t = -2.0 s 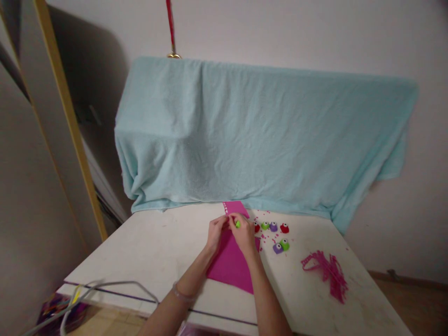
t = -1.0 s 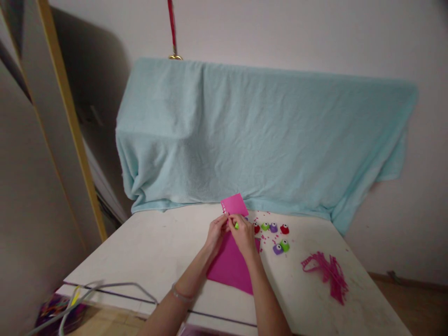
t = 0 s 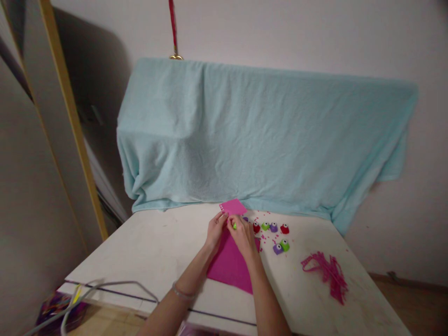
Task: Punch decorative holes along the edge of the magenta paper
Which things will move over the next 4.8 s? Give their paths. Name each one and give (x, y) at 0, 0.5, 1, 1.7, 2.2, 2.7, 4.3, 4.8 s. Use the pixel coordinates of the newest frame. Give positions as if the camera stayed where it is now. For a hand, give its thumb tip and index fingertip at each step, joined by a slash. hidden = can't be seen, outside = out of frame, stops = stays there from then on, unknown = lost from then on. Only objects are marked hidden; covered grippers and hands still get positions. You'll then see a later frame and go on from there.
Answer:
green frog-shaped craft punch: (235, 225) (246, 222) (243, 222) (239, 225) (243, 224) (244, 227) (245, 222) (245, 222)
left hand: (229, 216)/(230, 213) (226, 214)/(227, 213) (223, 214)/(221, 210) (224, 215)/(215, 204) (220, 213)/(219, 206) (233, 218)/(235, 219) (233, 219)/(234, 228) (233, 220)/(233, 227)
right hand: (232, 220)/(230, 222) (243, 215)/(241, 213) (241, 216)/(239, 215) (236, 220)/(236, 210) (238, 216)/(235, 219) (243, 214)/(241, 222) (237, 217)/(235, 218) (236, 218)/(236, 217)

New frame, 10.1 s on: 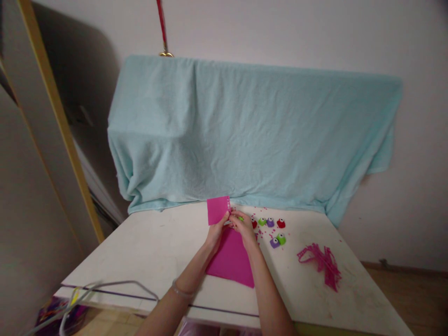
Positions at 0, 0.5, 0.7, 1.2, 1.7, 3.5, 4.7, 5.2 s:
small magenta paper with punched edge: (218, 210) (217, 210) (216, 210) (220, 210) (222, 209) (231, 208) (227, 205) (226, 205)
green frog-shaped craft punch: (240, 219) (239, 219) (239, 219) (248, 210) (272, 229) hidden (265, 232) (265, 232)
purple frog-shaped craft punch: (271, 222) (271, 222) (271, 222) (271, 222) (271, 222) (256, 209) (241, 216) (241, 216)
left hand: (227, 214)/(231, 212) (227, 214)/(230, 210) (227, 214)/(230, 209) (229, 213)/(231, 210) (227, 213)/(236, 224) (232, 217)/(234, 228) (230, 215)/(231, 229) (230, 216)/(231, 226)
right hand: (230, 216)/(230, 215) (230, 216)/(230, 215) (230, 216)/(230, 215) (244, 209)/(245, 204) (268, 230)/(269, 225) (259, 208)/(256, 206) (248, 216)/(244, 214) (243, 218)/(244, 214)

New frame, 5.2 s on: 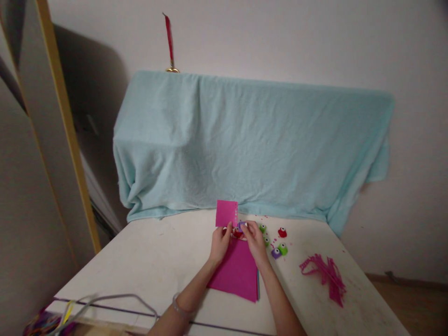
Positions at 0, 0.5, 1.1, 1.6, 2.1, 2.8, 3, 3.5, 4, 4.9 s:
small magenta paper with punched edge: (227, 214) (228, 213) (230, 214) (233, 218) (234, 219) (236, 221) stops
right hand: (244, 227)/(244, 223) (242, 229)/(246, 222) (240, 230)/(244, 222) (237, 234)/(243, 221) (238, 234)/(241, 224) (238, 234)/(237, 229) stops

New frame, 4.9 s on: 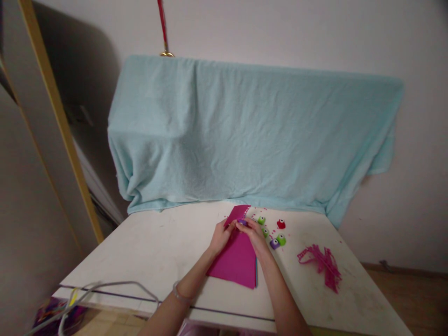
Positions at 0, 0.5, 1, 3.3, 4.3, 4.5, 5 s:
small magenta paper with punched edge: (237, 215) (237, 213) (232, 212) stops
purple frog-shaped craft punch: (242, 222) (243, 223) (240, 223) (254, 218) stops
right hand: (239, 224)/(238, 222) (240, 223)/(240, 223) (237, 225)/(236, 224) (259, 212)/(253, 217) stops

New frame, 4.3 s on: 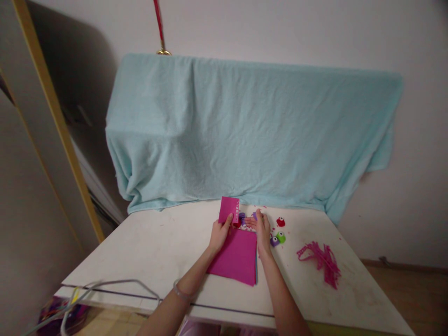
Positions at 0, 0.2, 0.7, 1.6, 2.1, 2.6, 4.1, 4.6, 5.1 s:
small magenta paper with punched edge: (229, 210) (229, 209) (229, 209) (231, 210) (233, 210) (236, 214) stops
purple frog-shaped craft punch: (255, 216) (256, 216) (256, 217) (251, 216) (252, 215) (258, 212) (247, 215) stops
left hand: (232, 216)/(232, 229) (232, 216)/(232, 229) (232, 216)/(232, 230) (233, 217)/(234, 230) (234, 218)/(235, 231) (240, 222)/(241, 223) (236, 218)/(238, 222) stops
right hand: (259, 211)/(255, 215) (259, 212)/(256, 216) (258, 213)/(255, 215) (255, 211)/(249, 214) (255, 211)/(250, 214) (262, 211)/(258, 211) (252, 212)/(247, 214) (250, 213)/(246, 215) (245, 216)/(243, 216)

